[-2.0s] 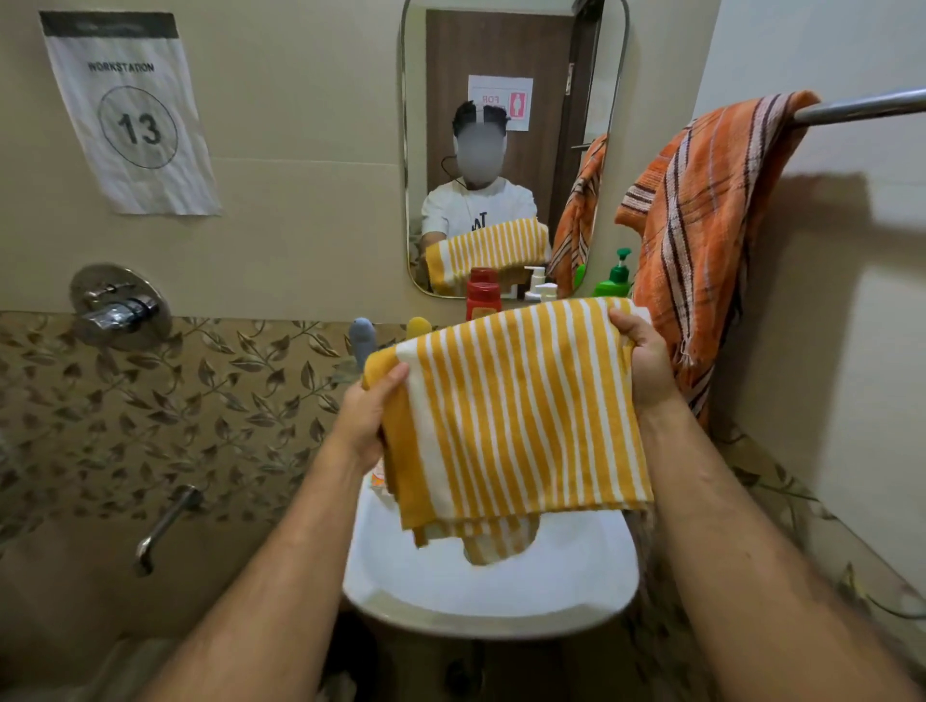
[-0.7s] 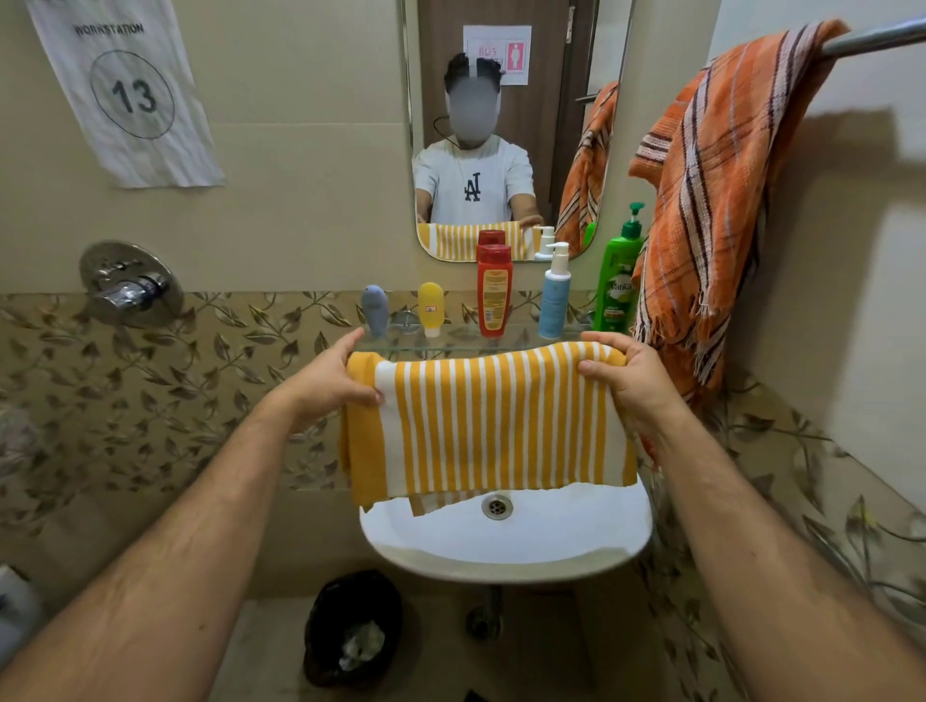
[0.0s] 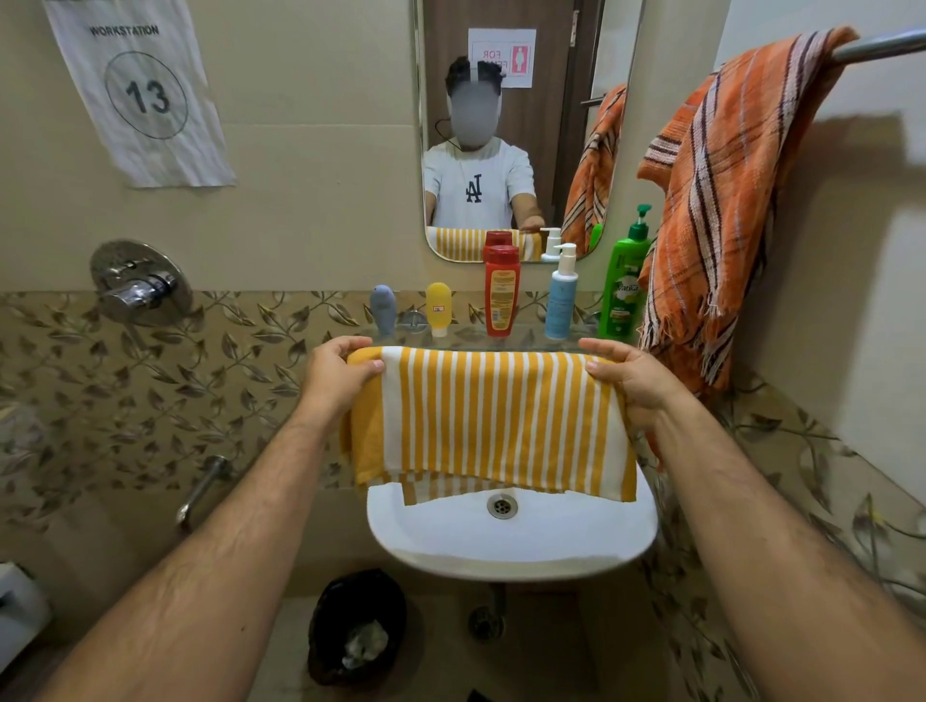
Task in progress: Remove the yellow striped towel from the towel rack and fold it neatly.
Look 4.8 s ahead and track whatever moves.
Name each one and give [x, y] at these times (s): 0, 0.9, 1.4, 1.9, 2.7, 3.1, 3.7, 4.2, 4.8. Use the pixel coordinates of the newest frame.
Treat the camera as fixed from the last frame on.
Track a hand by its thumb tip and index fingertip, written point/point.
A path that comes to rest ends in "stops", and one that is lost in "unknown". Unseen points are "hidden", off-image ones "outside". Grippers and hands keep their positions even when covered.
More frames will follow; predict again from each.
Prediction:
yellow striped towel: [492, 420] [492, 402] [518, 382] [487, 283] [535, 361] [567, 338] [603, 319] [519, 323] [507, 363]
left hand: [381, 356]/[365, 337] [364, 345]/[355, 339] [446, 346]/[442, 334] [502, 284]/[488, 261] [523, 346]/[499, 326] [536, 305]/[520, 291] [575, 285]/[574, 292] [477, 278]/[499, 286] [493, 313]/[473, 291]
right hand: [582, 370]/[576, 346] [584, 358]/[588, 349] [538, 293]/[537, 260] [522, 229]/[538, 228] [536, 269]/[547, 261] [598, 280]/[581, 275] [627, 246]/[624, 248] [530, 286]/[530, 286] [522, 297]/[523, 302]

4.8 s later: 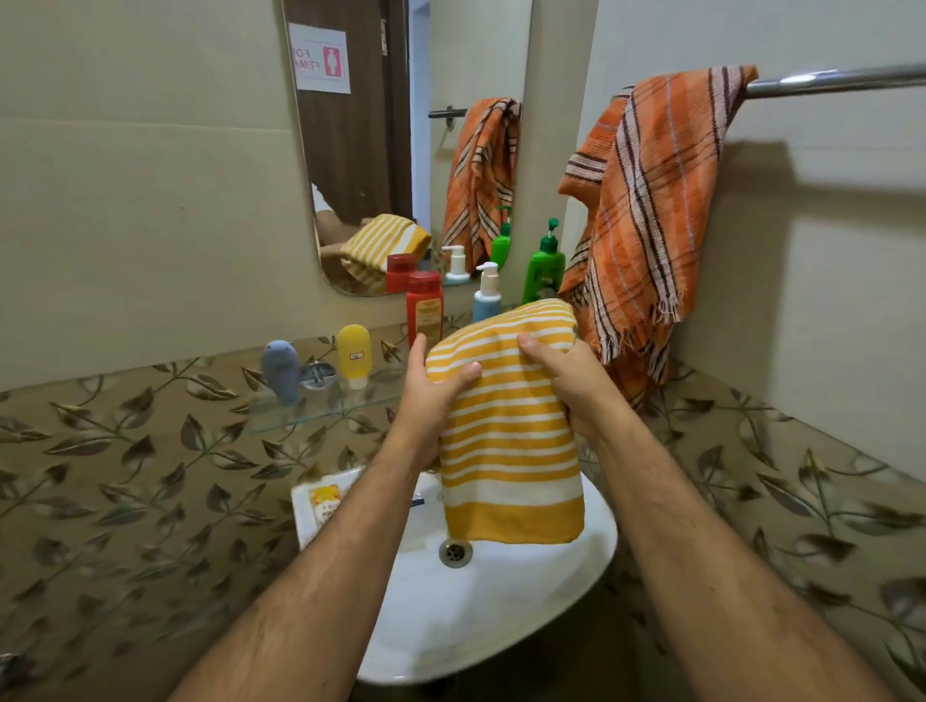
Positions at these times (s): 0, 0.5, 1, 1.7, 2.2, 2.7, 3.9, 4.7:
yellow striped towel: [506, 412] [608, 314] [850, 80] outside outside [924, 122] [901, 176] [916, 168]
left hand: [488, 361]/[426, 332] [562, 265]/[521, 219] [785, 46]/outside outside outside outside/[915, 64] outside [907, 91]/[807, 106]
right hand: [516, 335]/[508, 340] [634, 231]/[626, 237] outside outside outside outside [915, 104]/outside outside

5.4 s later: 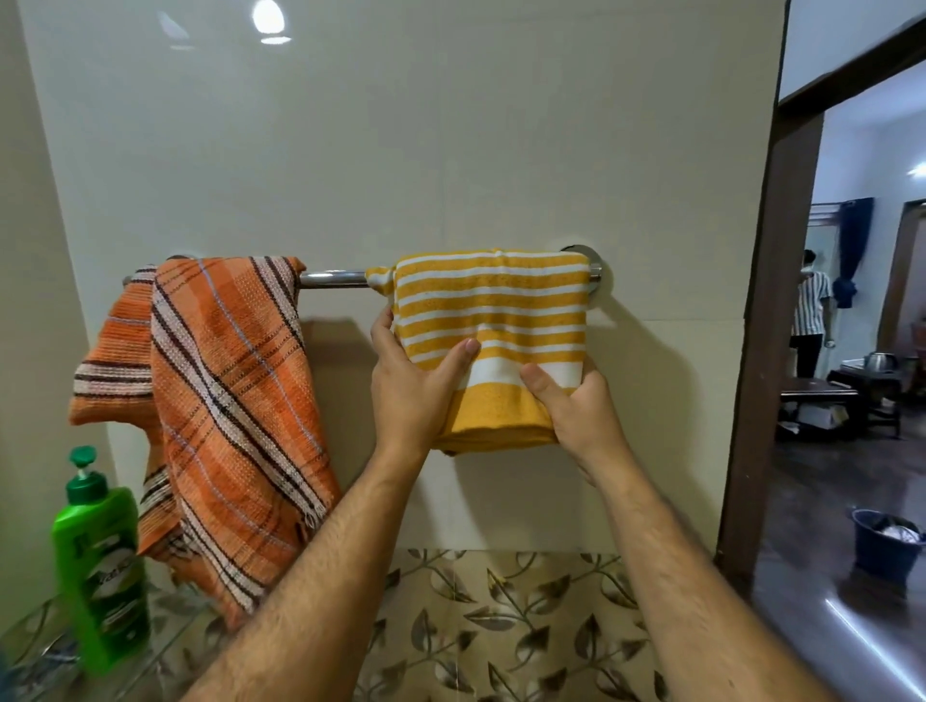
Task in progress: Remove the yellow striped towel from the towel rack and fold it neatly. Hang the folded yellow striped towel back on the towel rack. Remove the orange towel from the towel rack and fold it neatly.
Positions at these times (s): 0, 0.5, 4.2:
yellow striped towel: [492, 344] [473, 339] [404, 413]
orange plaid towel: [224, 412] [224, 412] outside
left hand: [472, 338]/[400, 303] [442, 350]/[374, 312] outside
right hand: [517, 367]/[529, 359] [496, 337]/[529, 297] outside

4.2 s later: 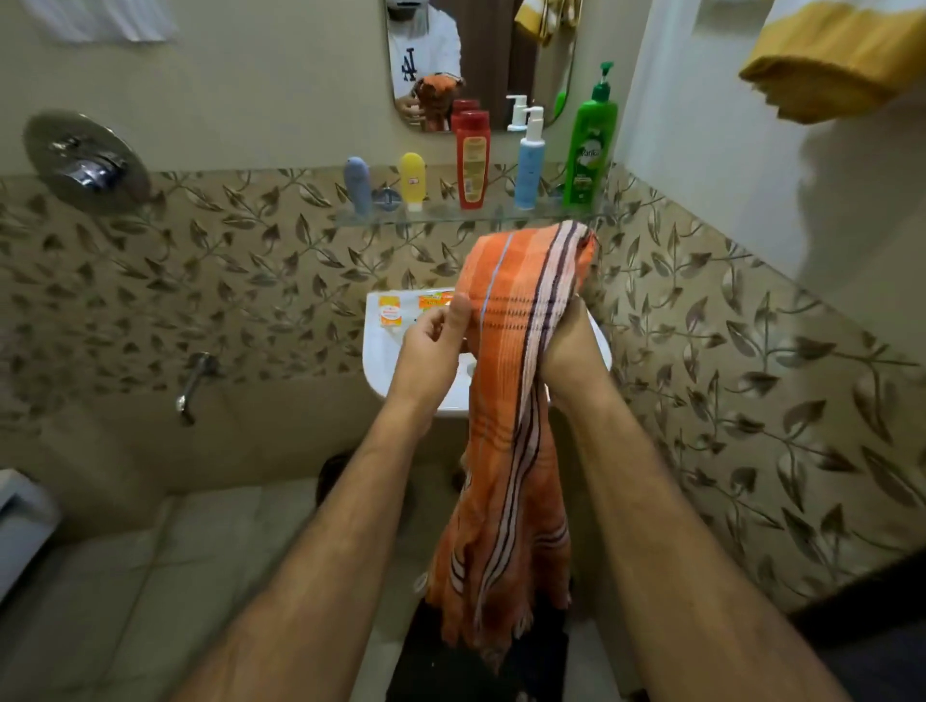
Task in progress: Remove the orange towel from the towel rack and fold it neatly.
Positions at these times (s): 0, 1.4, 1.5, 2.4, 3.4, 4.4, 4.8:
orange plaid towel: [514, 427] [488, 390] [483, 395] [460, 408] [518, 406] [498, 423] [477, 413]
left hand: [469, 293]/[487, 327] [468, 286]/[474, 287] [449, 277]/[457, 270] [434, 288]/[446, 287] [475, 286]/[470, 315] [476, 313]/[485, 311] [425, 343]/[426, 338]
right hand: [520, 307]/[515, 297] [475, 254]/[491, 260] [483, 277]/[488, 269] [446, 325]/[454, 294] [533, 295]/[539, 290] [502, 319]/[504, 312] [479, 309]/[483, 305]

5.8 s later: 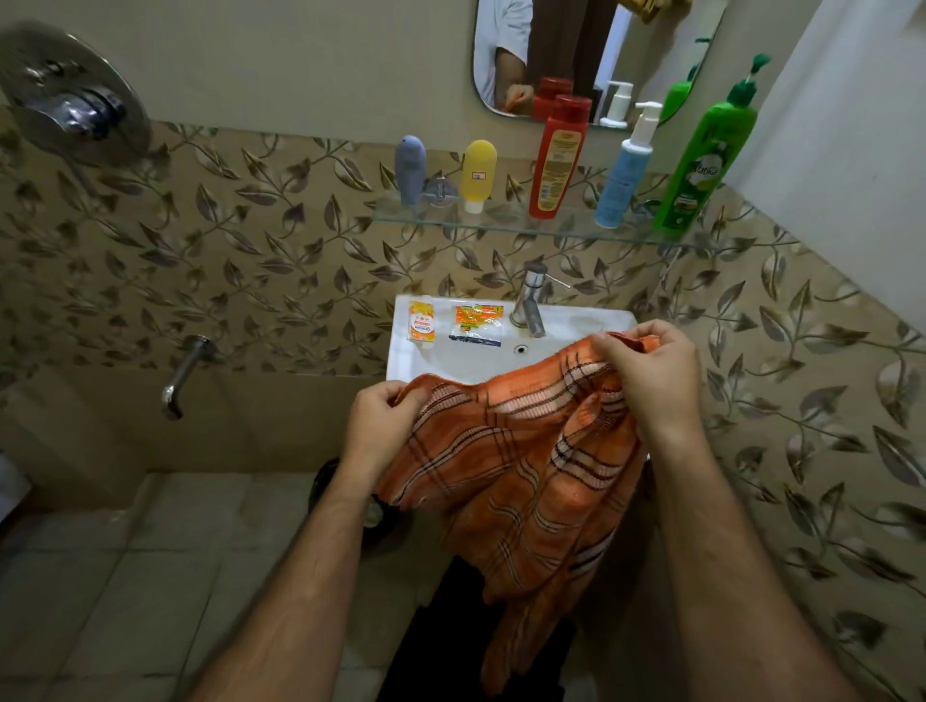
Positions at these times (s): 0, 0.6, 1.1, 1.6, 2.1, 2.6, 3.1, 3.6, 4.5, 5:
orange plaid towel: [532, 478] [516, 504] [541, 500] [551, 505] [575, 519] [589, 562] [584, 538] [606, 529] [580, 499] [611, 518]
left hand: [427, 385]/[424, 410] [516, 379]/[494, 400] [482, 425]/[493, 426] [413, 437]/[407, 466] [497, 435]/[494, 471] [567, 460]/[565, 456] [480, 433]/[490, 444] [563, 436]/[550, 394] [517, 398]/[525, 406] [569, 412]/[578, 408]
right hand: [592, 330]/[615, 346] [529, 415]/[532, 427] [549, 430]/[552, 443] [625, 412]/[636, 414] [577, 429]/[577, 444] [575, 467]/[565, 465] [600, 465]/[598, 465] [582, 414]/[578, 427] [627, 408]/[617, 407] [584, 392]/[586, 409]

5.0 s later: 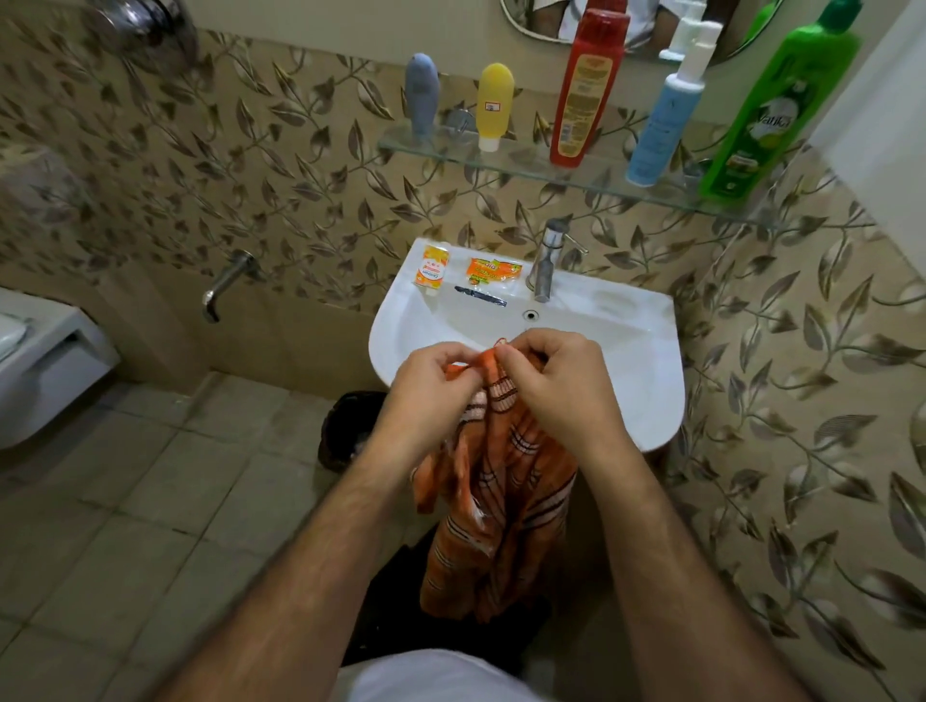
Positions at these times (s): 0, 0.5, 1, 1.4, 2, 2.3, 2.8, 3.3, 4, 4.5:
orange plaid towel: [492, 485] [488, 485] [491, 462] [487, 481] [481, 465] [480, 456] [469, 473] [456, 498] [464, 444] [462, 441]
left hand: [484, 365]/[495, 363] [431, 357]/[436, 361] [397, 346]/[404, 331] [490, 369]/[502, 348] [417, 310]/[418, 319] [386, 349]/[387, 340] [281, 332]/[300, 317] [470, 369]/[481, 342] [424, 321]/[429, 328] [369, 356]/[376, 360]
right hand: [499, 346]/[497, 365] [532, 384]/[550, 399] [615, 322]/[616, 344] [484, 343]/[493, 368] [609, 365]/[597, 352] [554, 348]/[556, 370] [645, 302]/[630, 304] [473, 351]/[470, 365] [593, 379]/[576, 375] [552, 373]/[566, 382]

